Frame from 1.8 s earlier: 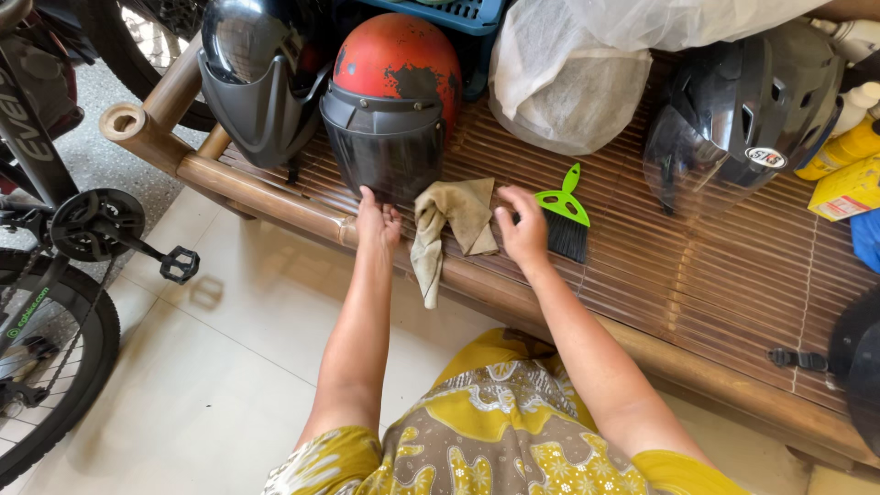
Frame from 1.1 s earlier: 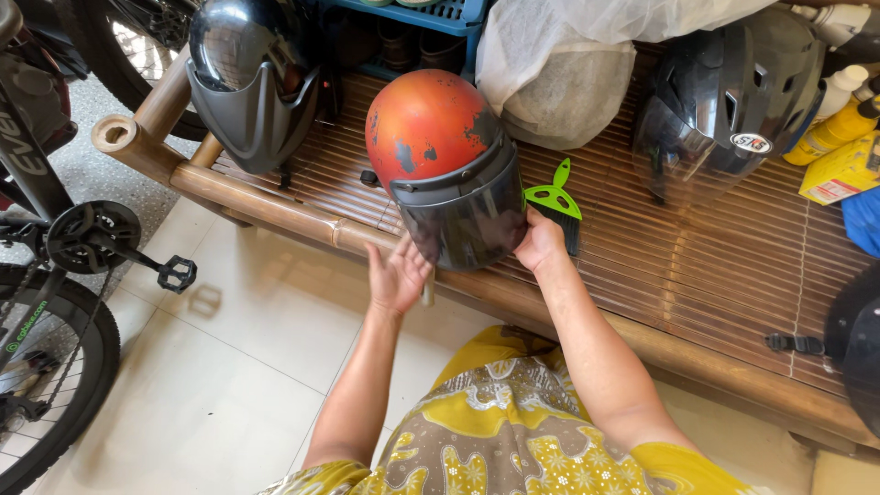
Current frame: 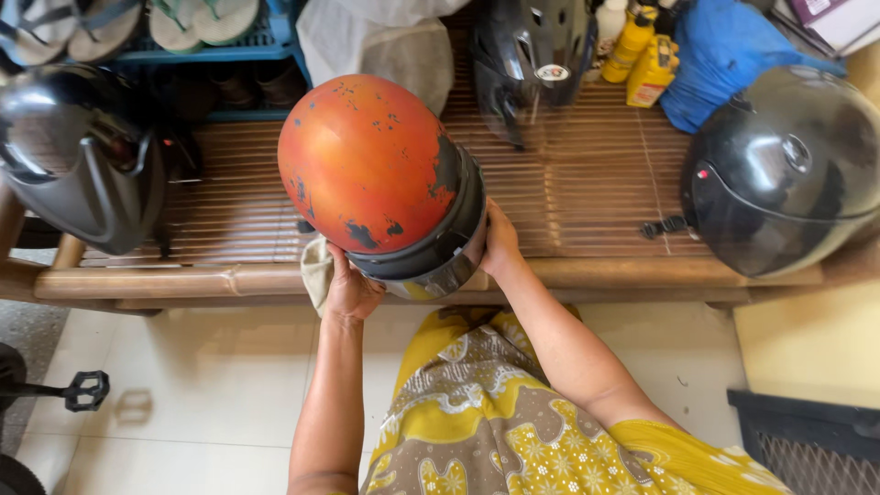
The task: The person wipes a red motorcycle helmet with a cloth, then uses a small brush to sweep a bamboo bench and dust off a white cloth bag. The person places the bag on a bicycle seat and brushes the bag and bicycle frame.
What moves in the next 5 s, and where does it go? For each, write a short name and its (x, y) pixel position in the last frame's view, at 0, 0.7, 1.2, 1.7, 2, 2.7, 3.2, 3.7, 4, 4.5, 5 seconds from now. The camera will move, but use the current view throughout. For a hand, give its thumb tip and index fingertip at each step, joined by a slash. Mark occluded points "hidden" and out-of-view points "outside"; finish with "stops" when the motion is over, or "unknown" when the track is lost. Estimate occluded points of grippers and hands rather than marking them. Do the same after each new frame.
red motorcycle helmet: (382, 183) (355, 251) (347, 255) (251, 298) (266, 325) (400, 271) (445, 309) (445, 269) (446, 279) (440, 279) (424, 211)
beige wiping cloth: (318, 271) (318, 271) (318, 271) (318, 271) (279, 220) (311, 302) (378, 248) (432, 173) (453, 175) (421, 191) (523, 170)
left hand: (326, 245)/(369, 226) (291, 294)/(328, 283) (301, 314)/(308, 292) (185, 331)/(205, 306) (152, 367)/(193, 336) (291, 267)/(330, 262) (339, 263)/(367, 266) (328, 265)/(365, 265) (329, 265)/(366, 261) (334, 262)/(369, 246) (334, 233)/(364, 222)
right hand: (492, 202)/(476, 192) (412, 190)/(405, 181) (383, 195)/(366, 183) (290, 224)/(284, 206) (311, 236)/(309, 222) (348, 356)/(321, 350) (374, 280)/(358, 271) (477, 165)/(463, 158) (490, 210)/(485, 202) (465, 219)/(462, 208) (556, 172)/(547, 161)

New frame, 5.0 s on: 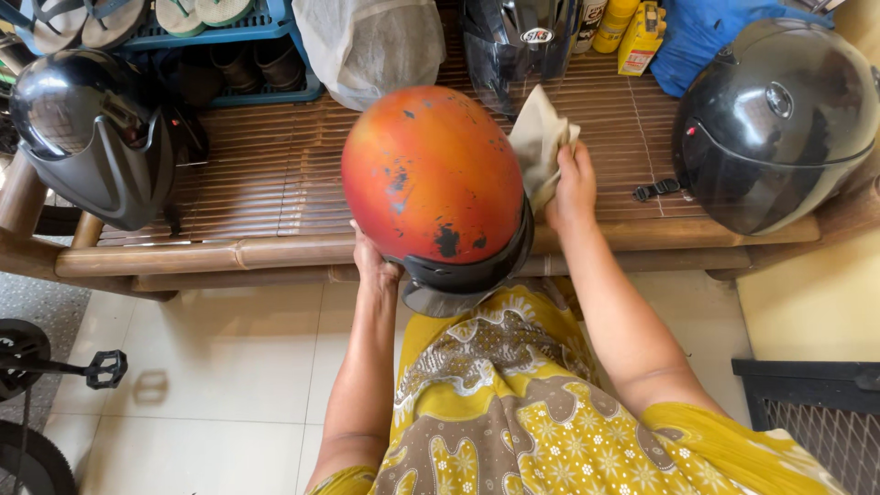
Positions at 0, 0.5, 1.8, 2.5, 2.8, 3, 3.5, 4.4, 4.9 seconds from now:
red motorcycle helmet: (437, 195) (457, 184) (447, 156) (454, 140) (464, 155) (452, 173) (436, 182) (434, 195) (415, 192)
beige wiping cloth: (542, 144) (539, 143) (442, 90) (529, 128) (478, 249) (562, 295) (469, 293) (525, 230) (514, 201)
left hand: (351, 218)/(378, 208) (383, 223)/(404, 205) (401, 193)/(423, 171) (394, 185)/(418, 165) (390, 205)/(422, 190) (375, 214)/(402, 191) (371, 227)/(393, 204) (363, 232)/(386, 209) (361, 235)/(389, 214)
right hand: (566, 151)/(557, 141) (512, 191)/(513, 183) (435, 126)/(424, 121) (528, 141)/(536, 111) (494, 271)/(491, 270) (549, 270)/(546, 268) (487, 303)/(487, 300) (522, 225)/(532, 208) (518, 191)/(510, 183)

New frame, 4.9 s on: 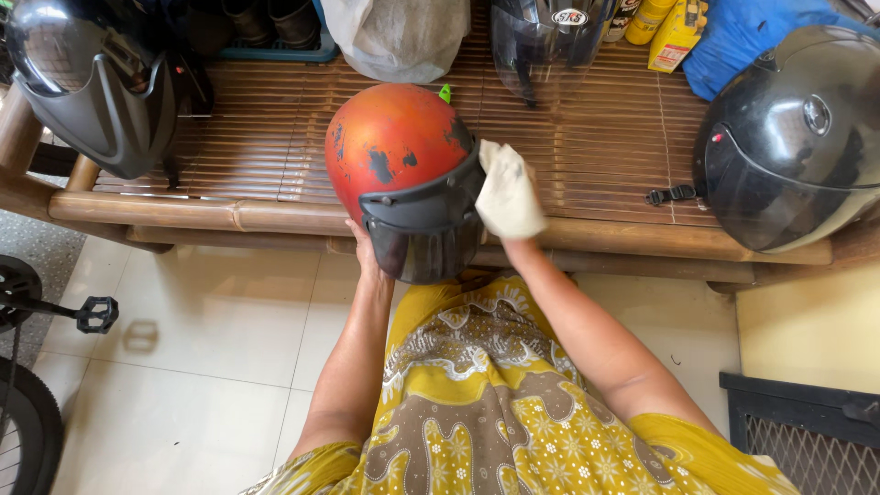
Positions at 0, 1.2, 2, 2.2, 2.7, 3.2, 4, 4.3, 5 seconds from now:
red motorcycle helmet: (406, 179) (407, 191) (406, 204) (411, 207) (442, 232) (440, 241) (359, 241) (502, 186) (595, 132)
beige wiping cloth: (506, 193) (535, 192) (420, 87) (411, 88) (508, 110) (393, 169) (366, 141) stops
left hand: (348, 221)/(378, 200) (344, 215)/(374, 205) (338, 219)/(363, 218) (330, 224)/(359, 221) (321, 211)/(359, 211) (301, 228)/(343, 218) (274, 278)/(300, 251) (405, 200)/(445, 193) (528, 118)/(537, 122)
right hand: (510, 183)/(503, 174) (542, 160)/(542, 151) (460, 116)/(442, 116) (462, 147)/(448, 149) (511, 144)/(500, 128) (431, 157)/(420, 152) (404, 173)/(392, 174) (602, 170)/(562, 165) (729, 116)/(705, 101)

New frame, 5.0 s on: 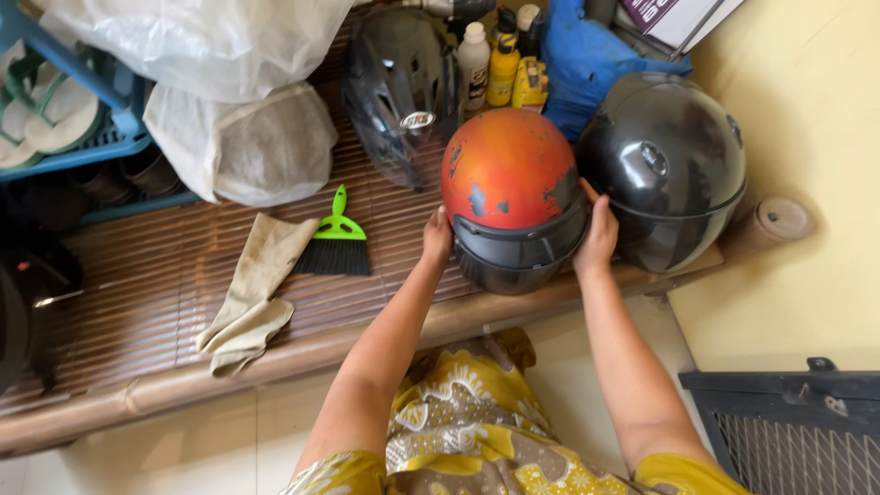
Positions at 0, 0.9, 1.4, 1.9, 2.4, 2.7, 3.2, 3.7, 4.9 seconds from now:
red motorcycle helmet: (514, 199) (508, 125) (512, 131) (509, 121) (518, 166) stops
beige wiping cloth: (256, 293) (256, 293) (256, 293) (256, 293) (256, 293) (277, 275) (145, 389) (101, 402) (163, 287)
small green brush: (335, 237) (335, 237) (335, 237) (335, 237) (335, 237) (347, 250) (345, 243) (203, 338) (286, 273)
left hand: (441, 207)/(453, 206) (443, 149)/(449, 140) (479, 178)/(449, 149) (487, 189)/(448, 147) (351, 297)/(341, 279) (272, 334)/(240, 308) (113, 434)/(133, 396) (92, 427)/(102, 403) (235, 282)/(204, 277)
right hand: (606, 196)/(586, 181) (558, 153)/(575, 130) (505, 190)/(551, 156) (512, 205)/(554, 167) (433, 300)/(430, 275) (377, 259)/(380, 240) (363, 254)/(368, 233) (247, 344)/(230, 327) (320, 288)/(292, 281)

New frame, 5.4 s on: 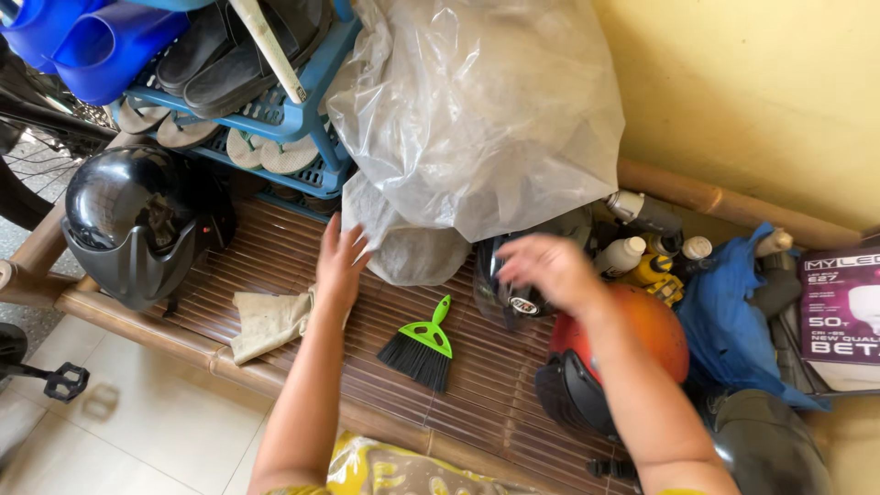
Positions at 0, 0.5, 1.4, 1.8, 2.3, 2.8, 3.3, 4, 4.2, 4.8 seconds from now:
crumpled clear plastic bag: (474, 110) (468, 98) (409, 206) (189, 309) (196, 390) stops
white plastic-wrapped bundle: hidden hidden hidden hidden hidden (429, 90) (429, 90) (471, 17) (483, 0) (402, 233)
left hand: (346, 230)/(335, 216) (428, 126)/(415, 141) (323, 259)/(313, 233) (153, 416)/(163, 401) (150, 431)/(85, 468) (332, 256)/(320, 229) (417, 82)/(377, 48) (427, 41)/(405, 28) (424, 33)/(408, 12) (281, 297)/(247, 276)
right hand: (522, 265)/(509, 259) (559, 113)/(575, 105) (405, 271)/(449, 213) (219, 381)/(237, 321) (283, 386)/(286, 360) (426, 257)/(426, 240) (517, 51)/(536, 71) (527, 43)/(552, 30) (548, 29)/(582, 8) (395, 326)/(420, 291)

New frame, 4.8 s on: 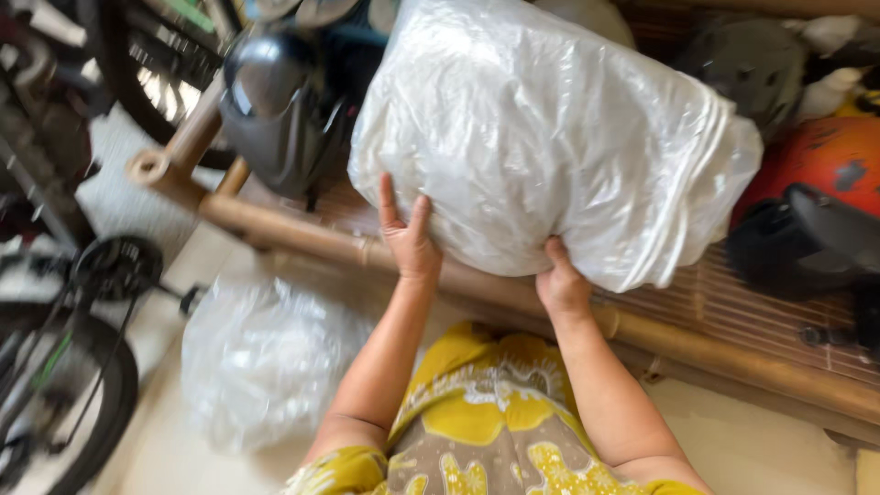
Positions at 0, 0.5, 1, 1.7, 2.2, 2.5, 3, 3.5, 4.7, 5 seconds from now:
beige wiping cloth: (418, 185) (418, 185) (418, 185) (459, 167) (409, 157) (347, 188) (371, 150) (364, 164) stops
small green brush: (588, 208) (588, 208) (588, 208) (584, 189) (597, 163) (488, 164) (451, 182) (483, 198) stops
white plastic-wrapped bundle: (550, 144) (269, 296) (255, 305) stops
round white cloth bag: (584, 16) (584, 16) (584, 16) (584, 16) (584, 16) (584, 16) (584, 16) (603, 35) (539, 100) (551, 128)
left hand: (427, 202)/(387, 176) (214, 385)/(171, 392) (299, 307)/(255, 298) (499, 180)/(512, 158) (404, 175)/(403, 151) (340, 195)/(329, 178) (383, 172)/(393, 140) (558, 91)/(531, 73) (434, 87)/(436, 88) (479, 119)/(493, 130)
right hand: (553, 243)/(577, 209) (330, 366)/(330, 328) (444, 314)/(439, 294) (581, 189)/(614, 165) (591, 167)/(592, 166) (488, 191)/(487, 167) (457, 187)/(453, 177) (637, 125)/(648, 126) (662, 131)/(646, 137) (627, 142)/(603, 143)

